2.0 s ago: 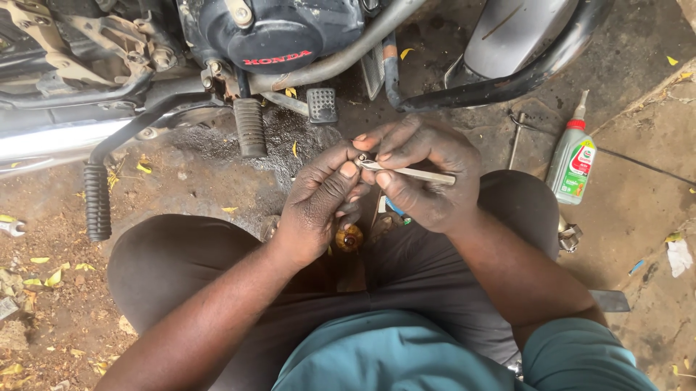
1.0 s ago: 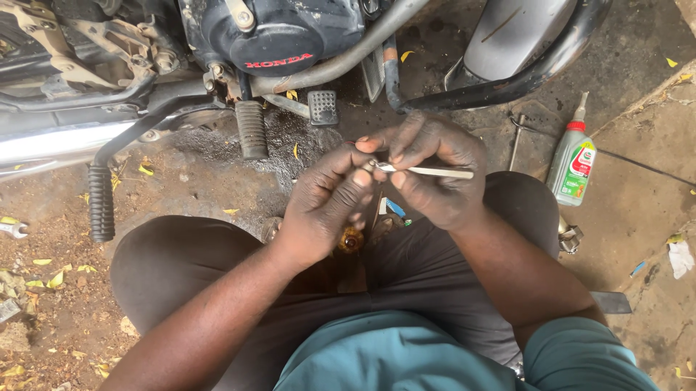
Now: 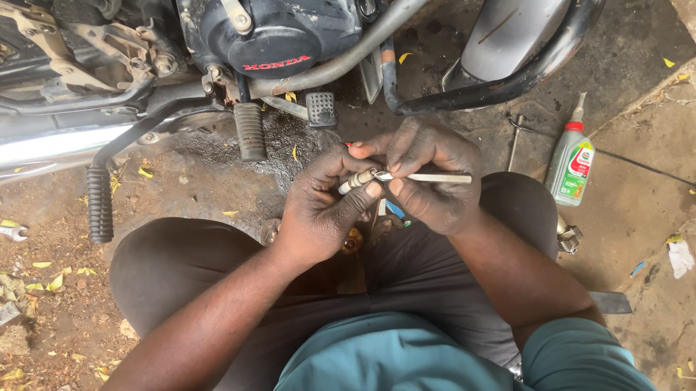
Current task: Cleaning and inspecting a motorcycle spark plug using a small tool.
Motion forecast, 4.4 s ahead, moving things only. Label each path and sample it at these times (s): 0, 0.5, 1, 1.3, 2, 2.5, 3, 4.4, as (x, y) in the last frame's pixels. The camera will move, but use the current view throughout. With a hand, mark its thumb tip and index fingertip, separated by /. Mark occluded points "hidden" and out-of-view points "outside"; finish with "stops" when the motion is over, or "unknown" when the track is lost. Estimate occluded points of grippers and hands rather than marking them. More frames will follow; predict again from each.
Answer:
left hand: (377, 188)/(376, 178) (379, 198)/(376, 185) (404, 325)/(416, 318) (394, 316)/(399, 310) (374, 186)/(391, 180) (370, 187)/(381, 186) (371, 183)/(380, 177) (369, 185)/(375, 181)
right hand: (396, 180)/(403, 177) (404, 181)/(408, 175) (512, 269)/(523, 288) (523, 295)/(546, 323) (411, 168)/(408, 154) (396, 186)/(397, 179) (385, 179)/(389, 173) (386, 181)/(392, 175)

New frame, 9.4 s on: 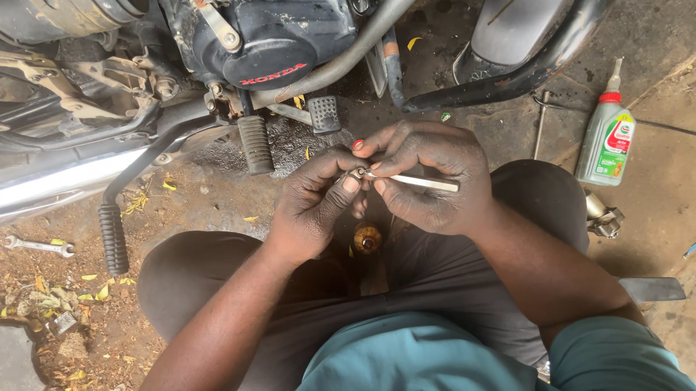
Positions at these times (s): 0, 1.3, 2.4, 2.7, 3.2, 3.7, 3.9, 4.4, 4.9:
spark plug: (357, 174) (353, 182) (352, 180) (354, 174) (358, 173) (361, 182) (361, 184) (360, 190) (355, 191)
slim metal blade tool: (414, 181) (421, 185) (415, 188) (416, 179) (421, 176) (420, 173) (429, 182) (423, 178) (416, 190)
left hand: (355, 179)/(370, 175) (365, 189)/(368, 179) (364, 186)/(363, 174) (359, 183)/(367, 173) (349, 175)/(370, 177) (349, 177)/(373, 185) (350, 179)/(373, 185) (355, 186)/(372, 197) (351, 187)/(369, 196)

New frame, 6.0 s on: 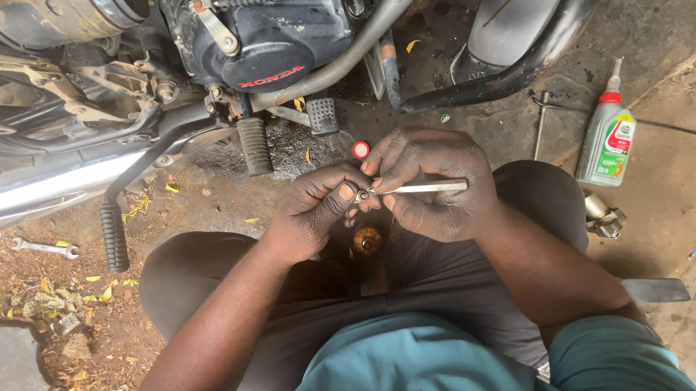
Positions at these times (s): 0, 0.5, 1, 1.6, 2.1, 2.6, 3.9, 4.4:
spark plug: (361, 195) (361, 195) (357, 187) (353, 188) (337, 179) hidden (294, 166) (295, 149)
slim metal blade tool: (421, 188) (420, 188) (416, 184) (414, 183) (424, 167) hidden hidden hidden
green cloth rag: hidden hidden hidden hidden hidden (580, 325) (575, 14) (501, 54)
left hand: (351, 186)/(371, 200) (352, 183)/(372, 196) (348, 179)/(369, 189) (344, 180)/(366, 188) (335, 172)/(350, 180) (166, 147)/(164, 155) (291, 162)/(300, 169) (290, 143)/(304, 150)
right hand: (384, 201)/(385, 189) (383, 202)/(383, 192) (381, 204)/(379, 193) (378, 197)/(374, 187) (384, 186)/(385, 180) (613, 222)/(600, 212) (488, 10)/outside (459, 76)/(453, 65)

